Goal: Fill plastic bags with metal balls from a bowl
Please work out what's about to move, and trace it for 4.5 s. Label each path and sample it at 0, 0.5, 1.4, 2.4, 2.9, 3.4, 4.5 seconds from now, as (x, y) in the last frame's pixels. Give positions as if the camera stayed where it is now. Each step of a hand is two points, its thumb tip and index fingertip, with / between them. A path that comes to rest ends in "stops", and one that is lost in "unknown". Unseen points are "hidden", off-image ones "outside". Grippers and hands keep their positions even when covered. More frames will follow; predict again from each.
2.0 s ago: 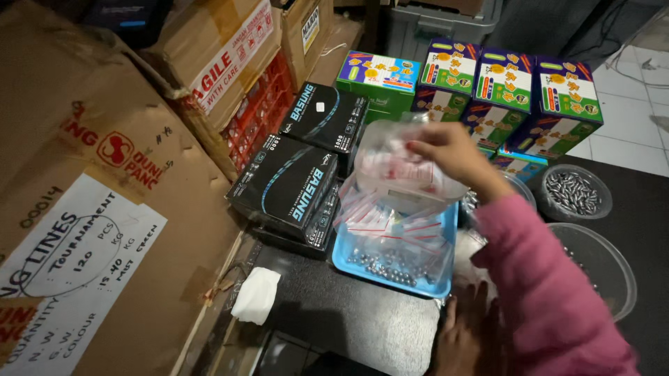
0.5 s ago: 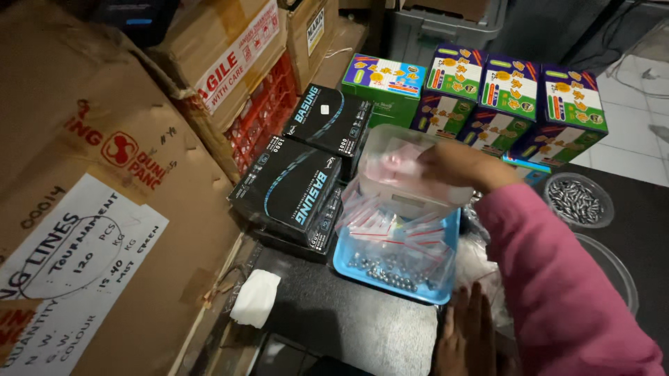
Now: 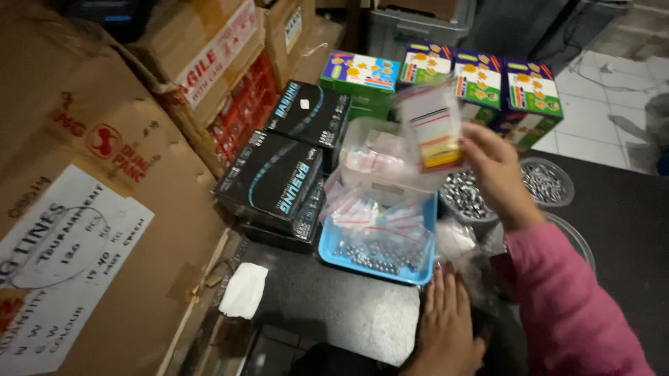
pack of zip bags with yellow and white label: (432, 127) (459, 250) hidden (456, 263) stops
small clear zip bag: hidden hidden hidden hidden (397, 134) (406, 145) (391, 146)
left hand: (484, 333)/(458, 278) (478, 330)/(439, 272) (461, 302)/(451, 272) (487, 330)/(474, 279) (482, 333)/(474, 280) stops
right hand: (461, 143)/(454, 129) (478, 284)/(466, 258) (393, 165)/(398, 144) (437, 148)/(417, 130) (411, 132)/(419, 143) (418, 133)/(421, 141) (407, 143)/(404, 138)

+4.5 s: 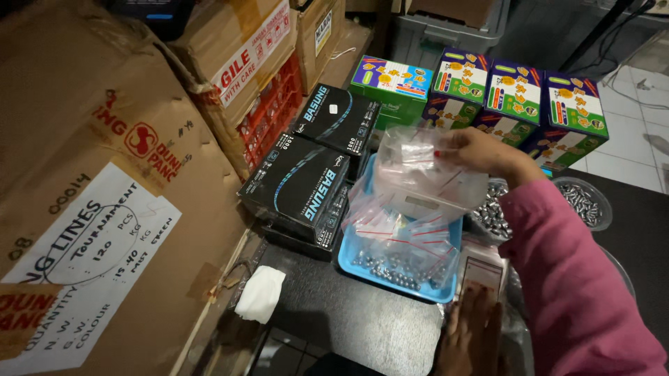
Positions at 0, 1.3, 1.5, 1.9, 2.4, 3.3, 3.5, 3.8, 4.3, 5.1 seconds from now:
small clear zip bag: (418, 157) (453, 162) (462, 163) (506, 211) (489, 272) (576, 268) (564, 299) (567, 319) (550, 349) (545, 340)
small clear zip bag: hidden (299, 271) (324, 273) (331, 274) (431, 303) hidden hidden hidden hidden hidden
left hand: (507, 361)/(500, 304) (344, 293)/(317, 260) (338, 294)/(332, 271) (335, 286)/(342, 275) (437, 313)/(435, 293) (527, 223)/(515, 193) (520, 285)/(519, 285) (521, 318)/(517, 306) (552, 350)/(542, 348) (556, 350)/(548, 346)
right hand: (435, 155)/(432, 149) (463, 145)/(460, 144) (474, 147)/(470, 142) (507, 241)/(500, 224) (480, 269)/(481, 251) (610, 292)/(617, 269) (593, 330)/(601, 301) (610, 329)/(621, 311) (558, 375)/(560, 352) (564, 351)/(578, 359)

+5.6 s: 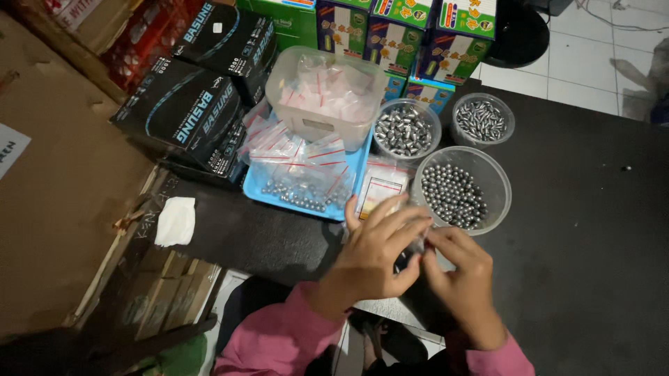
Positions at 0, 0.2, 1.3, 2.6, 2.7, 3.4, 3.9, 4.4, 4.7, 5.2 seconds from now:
small clear zip bag: (418, 243) (425, 250) (401, 232) (398, 224) (397, 222) (404, 226) (407, 228) (410, 230) (407, 232) (406, 234)
handful of metal balls: hidden hidden hidden (456, 197) (462, 199) (480, 205) (475, 206) (450, 215) (449, 211) (447, 209)
left hand: (416, 258)/(430, 227) (422, 267)/(427, 221) (393, 216)/(416, 202) (381, 201)/(419, 205) (378, 197)/(417, 203) (388, 200)/(422, 208) (393, 200)/(428, 209) (401, 209)/(428, 213) stops
right hand: (430, 245)/(422, 234) (435, 252)/(419, 238) (459, 192)/(459, 179) (447, 184)/(436, 184) (453, 181)/(441, 178) (475, 184)/(461, 174) (467, 183)/(456, 176) (441, 205)/(433, 202) (442, 199)/(430, 201) (439, 194)/(429, 204)

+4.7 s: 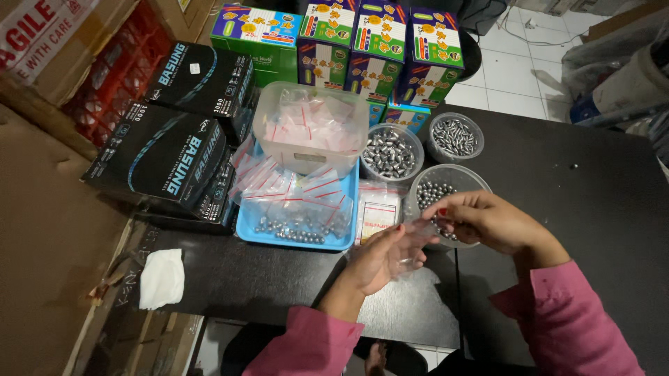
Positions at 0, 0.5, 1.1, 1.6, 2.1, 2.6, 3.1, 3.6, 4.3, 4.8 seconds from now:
handful of metal balls: (447, 222) (445, 220) (443, 220) (439, 220) (401, 271) stops
right hand: (439, 212)/(428, 215) (435, 208)/(426, 218) (436, 211)/(432, 219) (432, 213)/(423, 214) (434, 209)/(430, 209) (426, 203)/(417, 212) (430, 206)/(428, 215) (443, 200)/(427, 195) (444, 193)/(432, 186) (419, 213)/(417, 217)

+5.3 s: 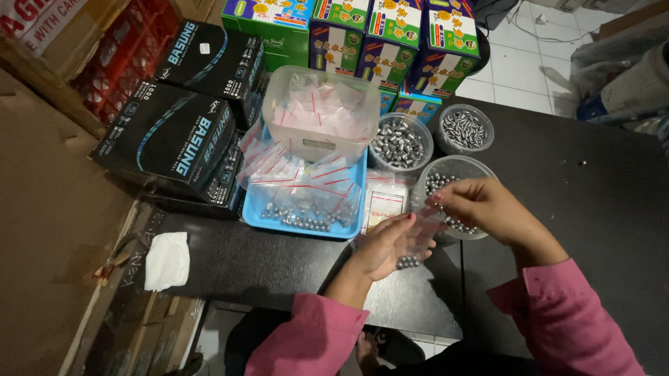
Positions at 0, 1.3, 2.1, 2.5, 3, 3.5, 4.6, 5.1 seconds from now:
small clear zip bag: (416, 238) (466, 242) (457, 261) (460, 276) (461, 285) (464, 271) (461, 286) (358, 220)
left hand: (415, 213)/(424, 217) (458, 241)/(459, 239) (457, 261)/(456, 265) (462, 272)/(457, 273) (463, 287)/(456, 286) (457, 274)/(449, 276) (464, 291)/(447, 294) (369, 212)/(369, 209)
right hand: (436, 199)/(433, 205) (484, 241)/(480, 240) (461, 273)/(464, 255) (466, 280)/(464, 276) (464, 291)/(460, 289) (468, 276)/(464, 272) (460, 294)/(461, 294) (481, 262)/(476, 268)

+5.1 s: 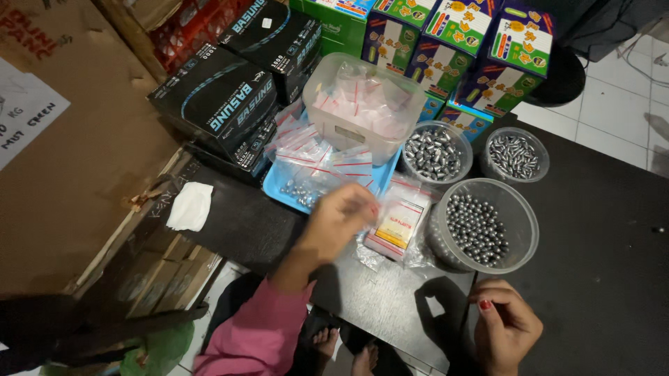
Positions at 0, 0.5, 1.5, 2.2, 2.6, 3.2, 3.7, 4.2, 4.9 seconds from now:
translucent rectangular plastic tub: (364, 103) (364, 103) (355, 127) (349, 119) (347, 119) (353, 122) (356, 123) (349, 124) (356, 122)
small clear zip bag: (362, 217) (343, 178) hidden hidden hidden hidden hidden hidden hidden
left hand: (376, 212)/(376, 209) (347, 176)/(341, 154) (339, 173)/(323, 166) (332, 163)/(322, 152) (329, 163)/(319, 154) (336, 163)/(318, 131) (336, 165)/(325, 159) (338, 164)/(327, 154) (338, 165)/(332, 159)
right hand: (483, 298)/(476, 303) (457, 287)/(452, 296) (345, 153)/(355, 121) (402, 117)/(394, 101) (384, 110)/(386, 105) (335, 157)/(327, 151) (324, 124)/(316, 102) (368, 94)/(370, 74) (388, 93)/(386, 80)

